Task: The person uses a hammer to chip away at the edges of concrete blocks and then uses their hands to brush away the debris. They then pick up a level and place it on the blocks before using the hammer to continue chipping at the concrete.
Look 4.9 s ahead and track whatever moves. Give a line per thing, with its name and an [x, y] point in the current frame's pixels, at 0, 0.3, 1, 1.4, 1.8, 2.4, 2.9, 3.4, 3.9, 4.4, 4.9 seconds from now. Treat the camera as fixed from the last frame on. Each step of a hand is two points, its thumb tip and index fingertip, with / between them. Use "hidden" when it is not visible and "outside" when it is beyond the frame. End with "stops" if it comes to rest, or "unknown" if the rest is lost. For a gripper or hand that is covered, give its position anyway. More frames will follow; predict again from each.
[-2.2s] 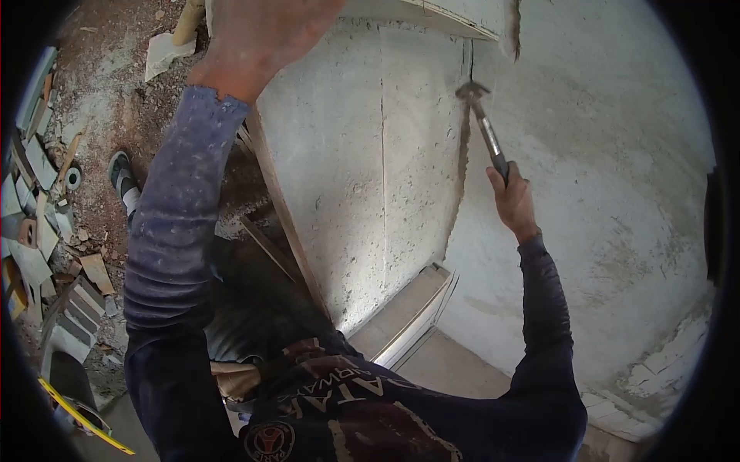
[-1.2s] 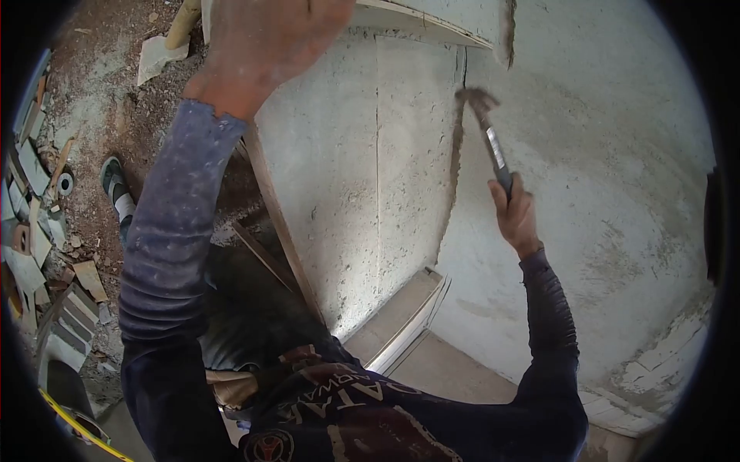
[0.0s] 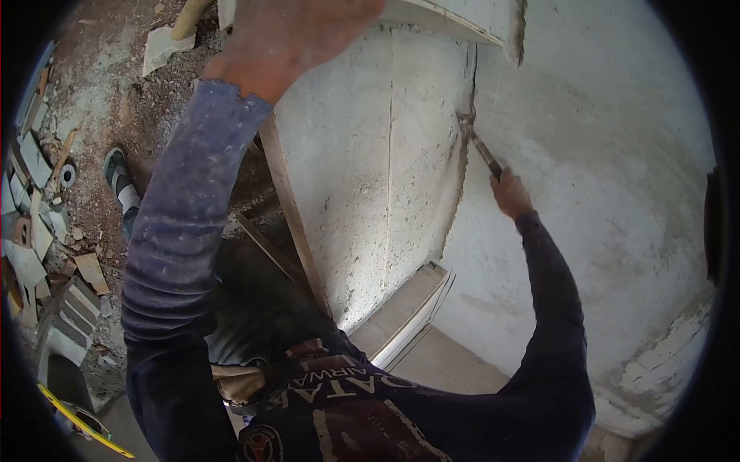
steel claw hammer with dark grip: [483, 151] [498, 117] [483, 175] [475, 196] [481, 162] [465, 218] [465, 223] [412, 208] [396, 199] [459, 153] [456, 74]
right hand: [490, 164]/[502, 166] [492, 147]/[504, 150] [492, 197]/[505, 197] [485, 213]/[499, 208] [482, 194]/[495, 192] [472, 236]/[483, 234] [467, 242]/[477, 240] [403, 243]/[415, 239] [363, 224]/[358, 228] [459, 141]/[453, 139] [466, 61]/[449, 49]

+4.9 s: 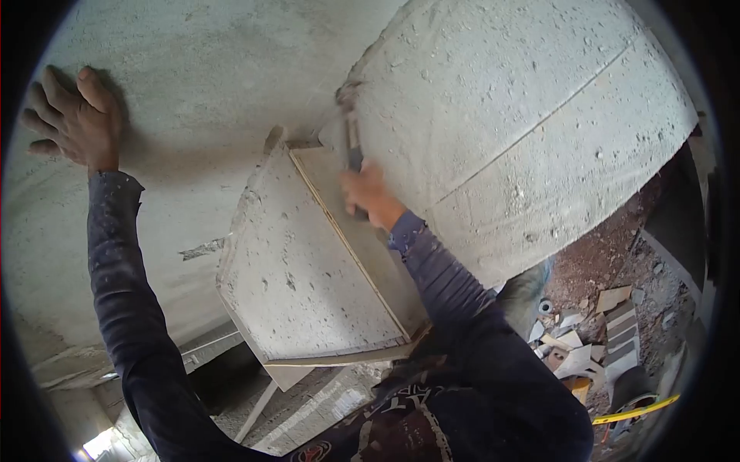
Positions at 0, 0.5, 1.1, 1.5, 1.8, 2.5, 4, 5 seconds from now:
steel claw hammer with dark grip: [353, 144] [354, 139] [362, 129] [340, 146] [549, 109] [336, 151] [361, 123] [357, 134]
right hand: [342, 170]/[348, 171] [343, 169]/[345, 171] [343, 156]/[349, 161] [328, 160]/[338, 163] [465, 98]/[471, 106] [313, 174]/[323, 177] [338, 152]/[348, 151] [335, 166]/[343, 169]

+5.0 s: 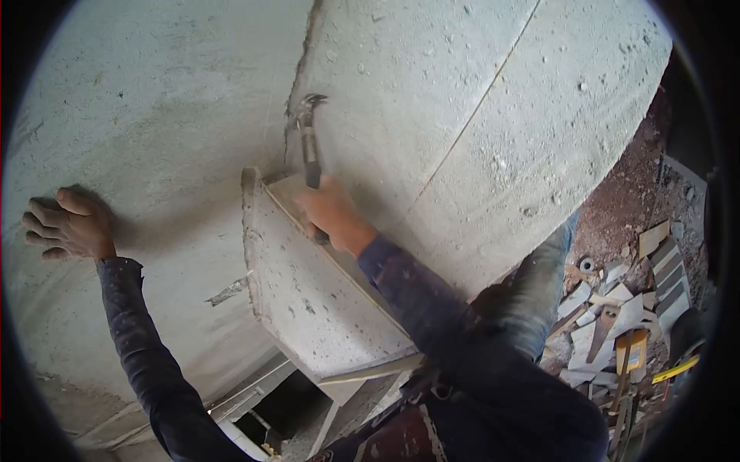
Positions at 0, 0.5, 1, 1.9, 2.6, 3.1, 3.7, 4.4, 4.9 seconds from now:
steel claw hammer with dark grip: [310, 156] [314, 146] [313, 167] [306, 178] [487, 37] [446, 64] [465, 59] [307, 164] [302, 159]
right hand: [298, 195]/[309, 194] [302, 176]/[313, 174] [311, 195]/[321, 193] [301, 207]/[310, 207] [391, 80]/[401, 80] [376, 107]/[381, 117] [369, 97]/[381, 101] [319, 179]/[324, 178] [313, 176]/[318, 178]

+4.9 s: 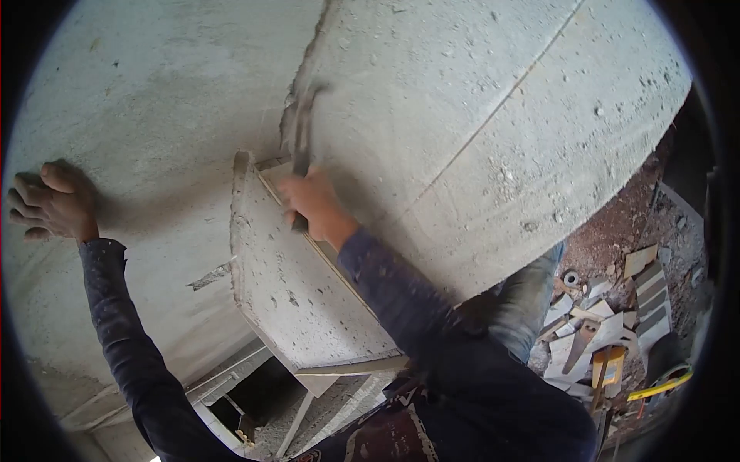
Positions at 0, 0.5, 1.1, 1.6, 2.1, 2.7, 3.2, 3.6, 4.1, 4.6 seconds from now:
steel claw hammer with dark grip: [302, 148] [300, 152] [301, 155] [306, 160] [303, 149] [404, 82] [363, 101] [315, 130] [319, 135] [310, 151]
right hand: [311, 167]/[316, 168] [307, 171]/[316, 170] [294, 185]/[301, 187] [304, 192]/[312, 193] [302, 177]/[312, 182] [373, 123]/[387, 125] [340, 148]/[349, 142] [318, 147]/[327, 146] [314, 166]/[319, 167] [310, 177]/[319, 177]

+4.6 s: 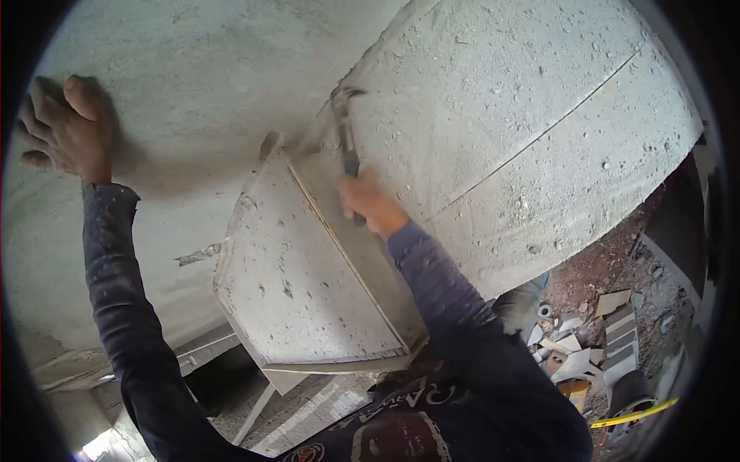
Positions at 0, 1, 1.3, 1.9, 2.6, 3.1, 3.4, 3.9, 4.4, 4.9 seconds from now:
steel claw hammer with dark grip: [348, 147] [339, 158] [499, 100] [490, 124] [389, 120] [405, 117] [357, 137] [363, 136] [346, 153] [343, 139]
right hand: [344, 171]/[350, 173] [372, 154]/[380, 154] [446, 102]/[434, 128] [474, 132]/[431, 134] [386, 130]/[381, 157] [402, 132]/[387, 159] [375, 148]/[364, 160] [364, 147]/[365, 161] [349, 162]/[351, 176] [341, 155]/[344, 171]

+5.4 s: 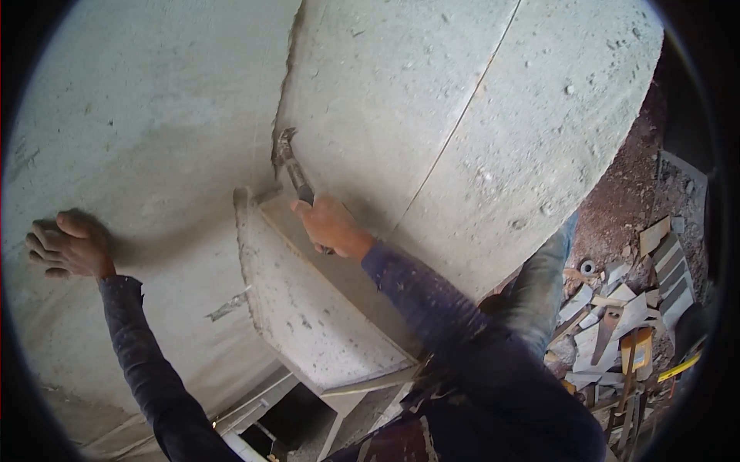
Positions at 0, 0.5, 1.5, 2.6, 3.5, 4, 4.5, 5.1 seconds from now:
steel claw hammer with dark grip: [298, 179] [301, 146] [305, 133] [353, 64] [348, 65] [388, 19] outside [358, 9]
right hand: [293, 193]/[307, 202] [302, 158]/[313, 166] [296, 157]/[302, 174] [329, 93]/[331, 112] [325, 94]/[328, 117] [341, 52]/[341, 73] [345, 10]/[346, 30] [344, 29]/[356, 58]

